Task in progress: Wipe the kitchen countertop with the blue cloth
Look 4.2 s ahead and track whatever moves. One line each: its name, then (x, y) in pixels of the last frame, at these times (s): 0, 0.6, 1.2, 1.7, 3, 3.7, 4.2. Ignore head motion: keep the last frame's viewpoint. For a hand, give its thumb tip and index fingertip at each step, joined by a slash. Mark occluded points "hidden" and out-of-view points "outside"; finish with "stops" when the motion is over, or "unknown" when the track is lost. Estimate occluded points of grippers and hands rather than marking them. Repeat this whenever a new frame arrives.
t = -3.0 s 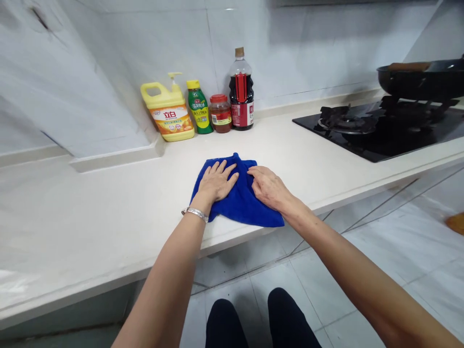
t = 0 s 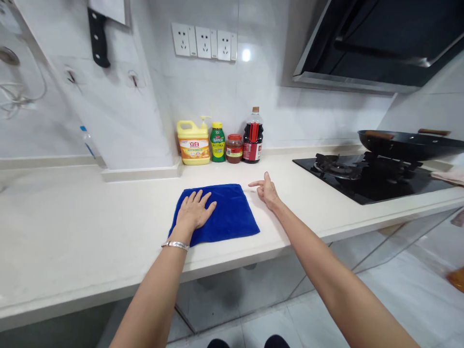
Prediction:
blue cloth: (215, 214) (213, 231) (216, 232) (217, 218) (217, 214) (216, 220) (216, 222)
left hand: (216, 202)/(208, 193) (216, 222)/(207, 209) (219, 221)/(211, 207) (220, 206)/(213, 195) (219, 201)/(213, 191) (219, 211)/(212, 199) (216, 203)/(213, 200)
right hand: (266, 170)/(251, 188) (276, 177)/(254, 193) (281, 177)/(262, 189) (275, 171)/(259, 187) (275, 170)/(265, 175) (271, 174)/(260, 181) (272, 173)/(257, 185)

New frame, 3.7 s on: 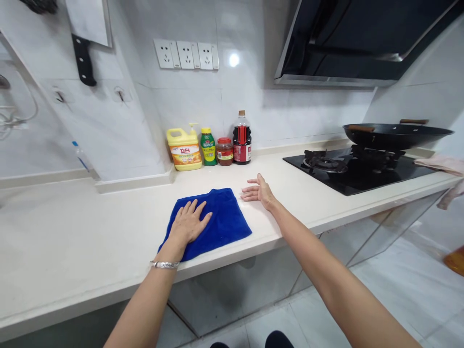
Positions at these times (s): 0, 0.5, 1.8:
left hand: (210, 213)/(204, 203) (206, 206)/(204, 204) (206, 197)/(202, 213)
right hand: (258, 174)/(248, 181) (259, 173)/(245, 186) (241, 185)/(238, 186)

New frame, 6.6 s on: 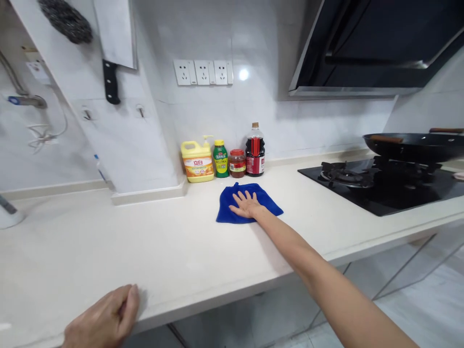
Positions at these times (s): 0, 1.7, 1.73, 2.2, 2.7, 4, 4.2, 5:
blue cloth: (247, 203) (276, 197) (274, 196) (243, 193) hidden hidden (214, 250) (216, 224)
right hand: (229, 207)/(234, 195) (260, 195)/(269, 188) (259, 194)/(268, 187) (227, 192)/(236, 185) unknown

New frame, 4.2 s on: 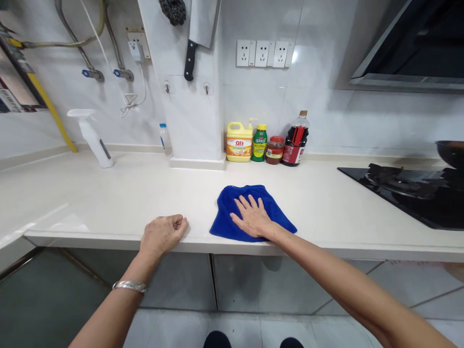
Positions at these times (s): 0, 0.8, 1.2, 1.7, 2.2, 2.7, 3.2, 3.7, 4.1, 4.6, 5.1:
blue cloth: (250, 213) (250, 196) (227, 188) (208, 183) (181, 188) (176, 205) (208, 218) (258, 220) (273, 224) (274, 227) (273, 231)
left hand: (184, 221)/(179, 231) (185, 223)/(179, 235) (184, 224)/(178, 236) (183, 223)/(178, 236) (182, 224)/(177, 236) (177, 225)/(174, 237) (166, 209)/(164, 224) (169, 211)/(167, 222) stops
right hand: (230, 215)/(235, 200) (231, 194)/(240, 184) (211, 185)/(222, 178) (193, 181)/(207, 174) (162, 193)/(168, 182) (156, 216)/(160, 200) (191, 224)/(191, 208) (247, 226)/(239, 211) (263, 233)/(255, 215) (258, 240)/(257, 217) (259, 248)/(256, 225)

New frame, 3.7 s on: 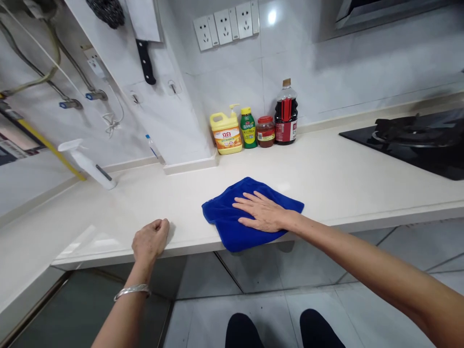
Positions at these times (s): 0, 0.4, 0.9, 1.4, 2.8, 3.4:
blue cloth: (251, 212) (266, 213) (267, 216) (266, 220) (224, 231) (241, 226)
right hand: (239, 221)/(232, 206) (256, 225)/(248, 207) (252, 233)/(251, 209) (255, 240)/(249, 218) (202, 251)/(202, 225) (240, 247)/(231, 227)

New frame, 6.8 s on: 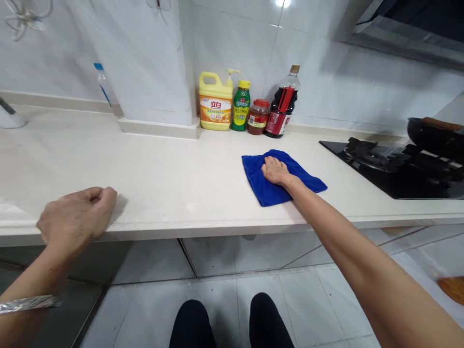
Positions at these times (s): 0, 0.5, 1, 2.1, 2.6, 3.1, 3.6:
blue cloth: (279, 177) (244, 182) (240, 183) (260, 179) (252, 183) (257, 173) (260, 175)
right hand: (263, 164)/(264, 161) (228, 173)/(225, 164) (231, 170)/(226, 164) (241, 174)/(248, 169) (231, 179)/(234, 167) (242, 162)/(247, 157) (244, 166)/(251, 159)

